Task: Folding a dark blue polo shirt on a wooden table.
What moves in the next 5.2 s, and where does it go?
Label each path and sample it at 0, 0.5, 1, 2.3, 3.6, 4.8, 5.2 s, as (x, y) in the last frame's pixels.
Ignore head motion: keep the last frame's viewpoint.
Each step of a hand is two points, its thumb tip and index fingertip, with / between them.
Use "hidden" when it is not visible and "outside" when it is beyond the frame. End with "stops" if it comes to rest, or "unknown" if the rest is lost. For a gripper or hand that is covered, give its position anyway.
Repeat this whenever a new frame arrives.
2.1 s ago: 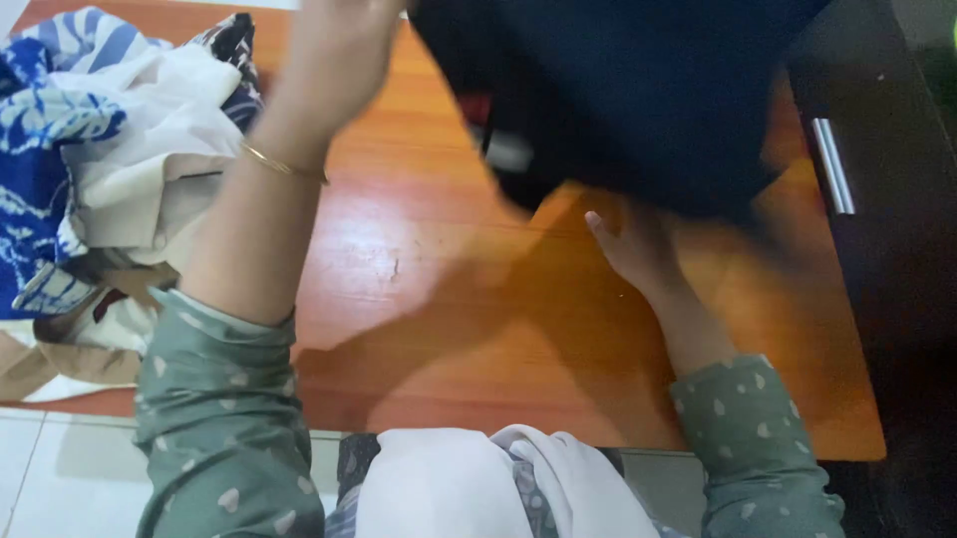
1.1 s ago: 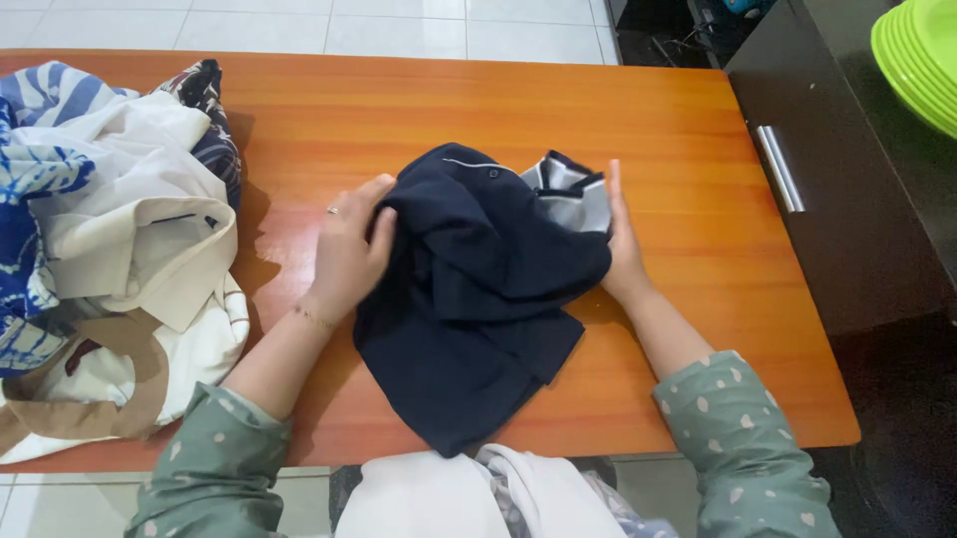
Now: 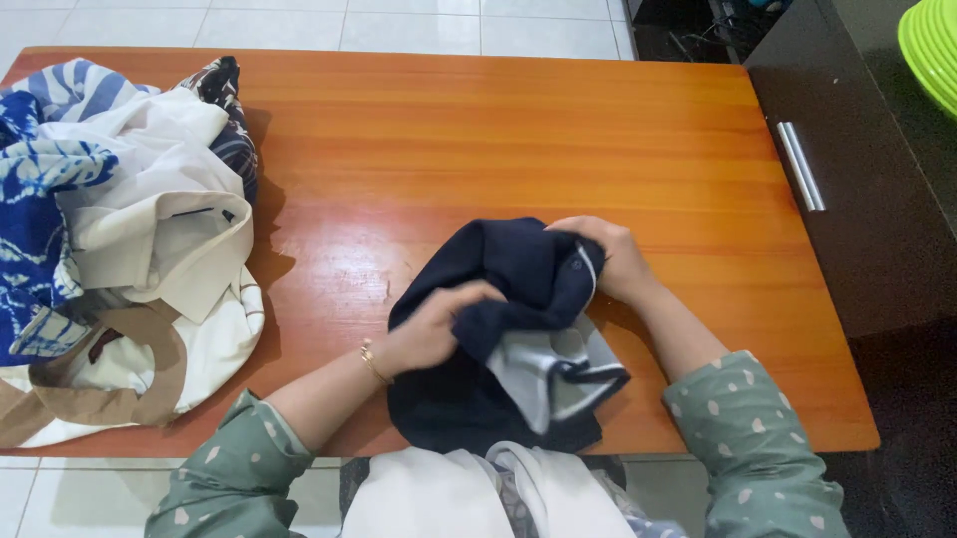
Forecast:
dark blue polo shirt: (508, 321) (454, 204) (495, 312) (606, 207) (629, 273) (615, 268) (622, 268)
left hand: (489, 323)/(507, 316) (377, 76)/(368, 38) (358, 220)/(331, 190) (275, 18)/(230, 44) (468, 269)/(466, 257) (448, 234)/(441, 239) (473, 240)/(456, 233)
right hand: (568, 254)/(551, 228) (935, 363)/(880, 321) (583, 254)/(576, 217) (927, 82)/(903, 109) (499, 256)/(498, 250) (501, 238)/(500, 234) (501, 245)/(500, 238)

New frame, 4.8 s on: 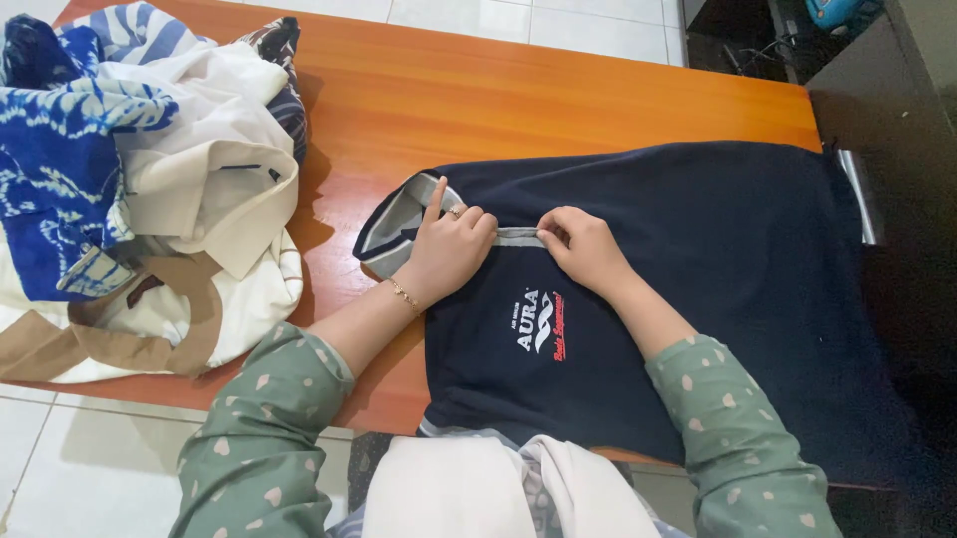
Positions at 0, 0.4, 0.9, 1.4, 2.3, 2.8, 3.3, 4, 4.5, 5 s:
left hand: (491, 224)/(484, 227) (515, 233)/(498, 224) (534, 238)/(530, 229) (536, 242)/(530, 237) (521, 238)/(523, 227) (486, 245)/(485, 236) stops
right hand: (543, 234)/(543, 229) (542, 241)/(543, 233) (547, 237)/(548, 231) (549, 243)/(550, 241) (547, 233)/(547, 230) (529, 245)/(532, 227) (501, 238)/(503, 232) stops

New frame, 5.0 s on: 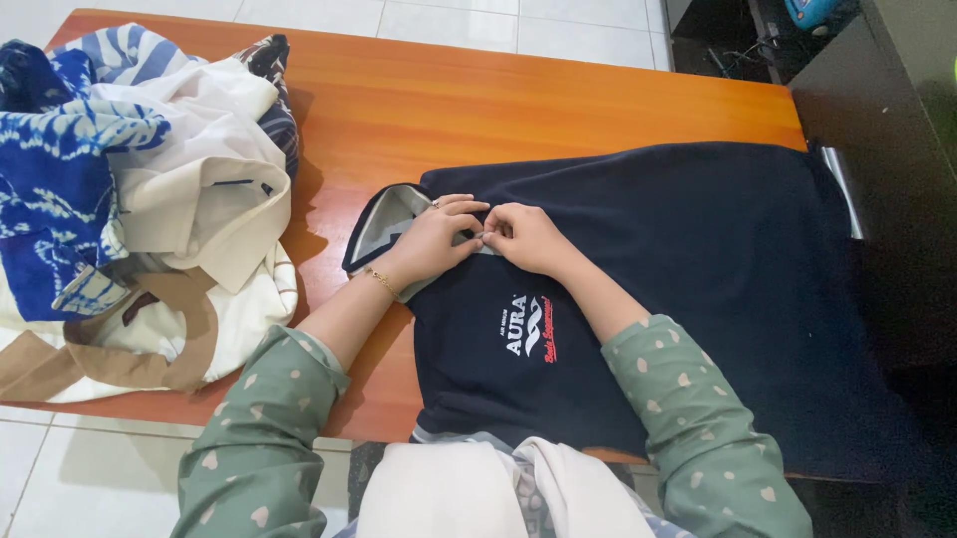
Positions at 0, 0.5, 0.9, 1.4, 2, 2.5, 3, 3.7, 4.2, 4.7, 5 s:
left hand: (476, 245)/(476, 236) (476, 238)/(472, 239) (476, 231)/(473, 230) (472, 230)/(471, 225) (455, 229)/(473, 221) (468, 231)/(471, 225) (473, 230)/(470, 230) (474, 229)/(468, 231) (472, 231)/(469, 233) stops
right hand: (490, 239)/(491, 239) (490, 237)/(492, 239) (494, 234)/(492, 232) (514, 254)/(518, 239) (535, 245)/(534, 238) (533, 248)/(535, 243) (524, 247)/(529, 244) (482, 248)/(490, 241) stops

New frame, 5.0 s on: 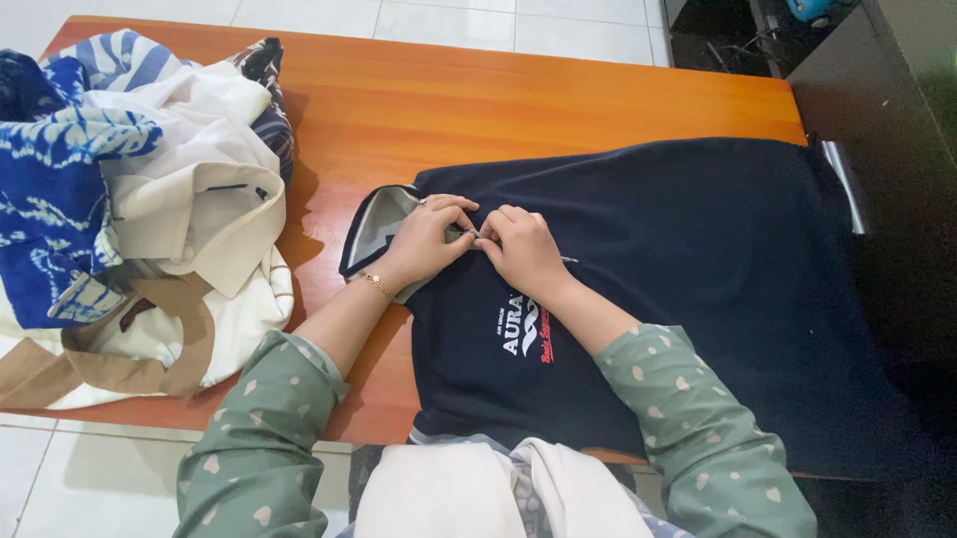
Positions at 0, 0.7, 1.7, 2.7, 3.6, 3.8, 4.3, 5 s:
left hand: (470, 240)/(467, 235) (471, 244)/(466, 235) (471, 241)/(468, 236) (465, 246)/(468, 239) (513, 245)/(506, 238) (512, 246)/(508, 241) (512, 243)/(508, 239) (507, 259)/(508, 245)
right hand: (482, 245)/(487, 238) (483, 240)/(485, 239) (490, 245)/(486, 239) (536, 250)/(534, 247) (532, 248)/(531, 246) (532, 250)/(531, 247) stops

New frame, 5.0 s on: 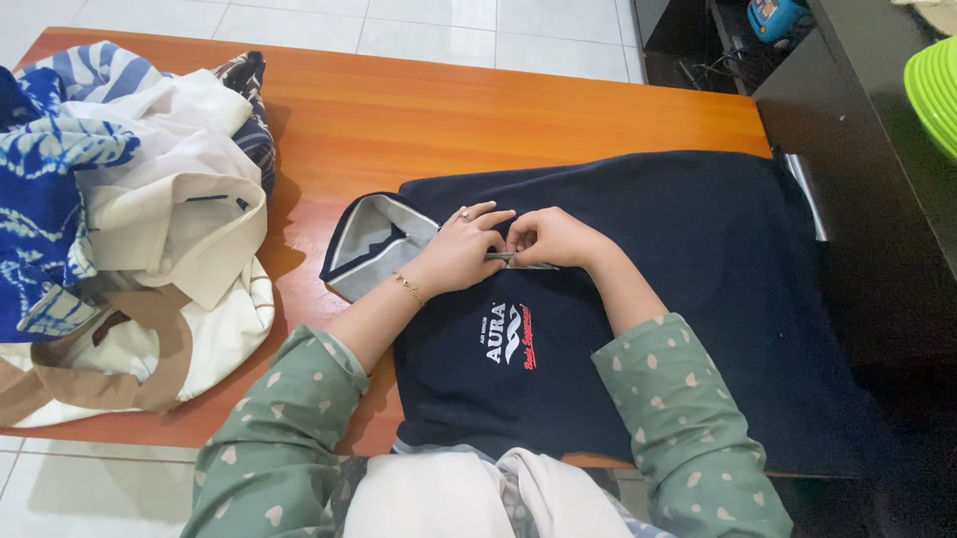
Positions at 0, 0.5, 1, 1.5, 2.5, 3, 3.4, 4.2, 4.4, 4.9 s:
dark blue polo shirt: (636, 288) (637, 286) (636, 286) (636, 286) (636, 286) (636, 286) (640, 286) (637, 312) (647, 317) (638, 335)
left hand: (496, 267)/(497, 254) (498, 266)/(496, 258) (501, 269)/(494, 261) (499, 271)/(496, 262) (500, 270)/(502, 216) (501, 266)/(501, 216) (505, 262)/(498, 208) (538, 178)/(521, 172) (621, 221)/(578, 228) (564, 294)/(583, 275)
right hand: (517, 264)/(518, 258) (514, 253)/(515, 252) (511, 266)/(513, 259) (513, 266)/(514, 265) (511, 260)/(514, 261) (512, 259)/(516, 256) (523, 248)/(517, 245) (709, 218)/(729, 193) (702, 221)/(722, 194) (699, 221)/(719, 197)

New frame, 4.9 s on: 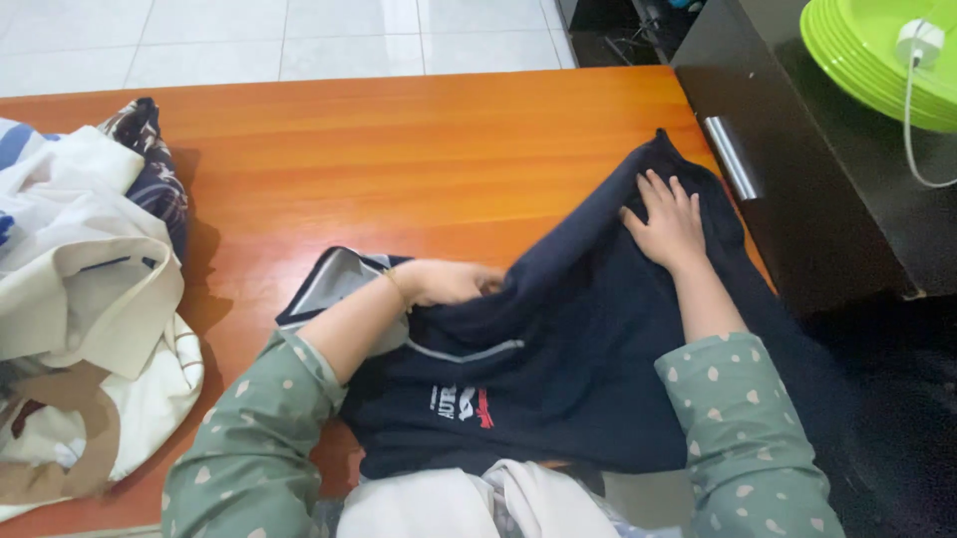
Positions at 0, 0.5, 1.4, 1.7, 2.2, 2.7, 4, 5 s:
dark blue polo shirt: (576, 336) (549, 303) (534, 304) (511, 278) (477, 210) (478, 232) stops
left hand: (494, 308)/(514, 283) (394, 176)/(386, 183) (327, 176)/(321, 167) (259, 162)/(249, 148) (368, 186)/(326, 146) (346, 310)/(314, 260) (438, 354)/(421, 283) (299, 251)/(264, 219)
right hand: (620, 208)/(637, 179) (618, 207)/(639, 178) (672, 177)/(719, 142) (708, 138)/(720, 131) (605, 165)/(636, 131) (643, 227)/(661, 192) (466, 297)/(467, 249) (548, 230)/(562, 197)

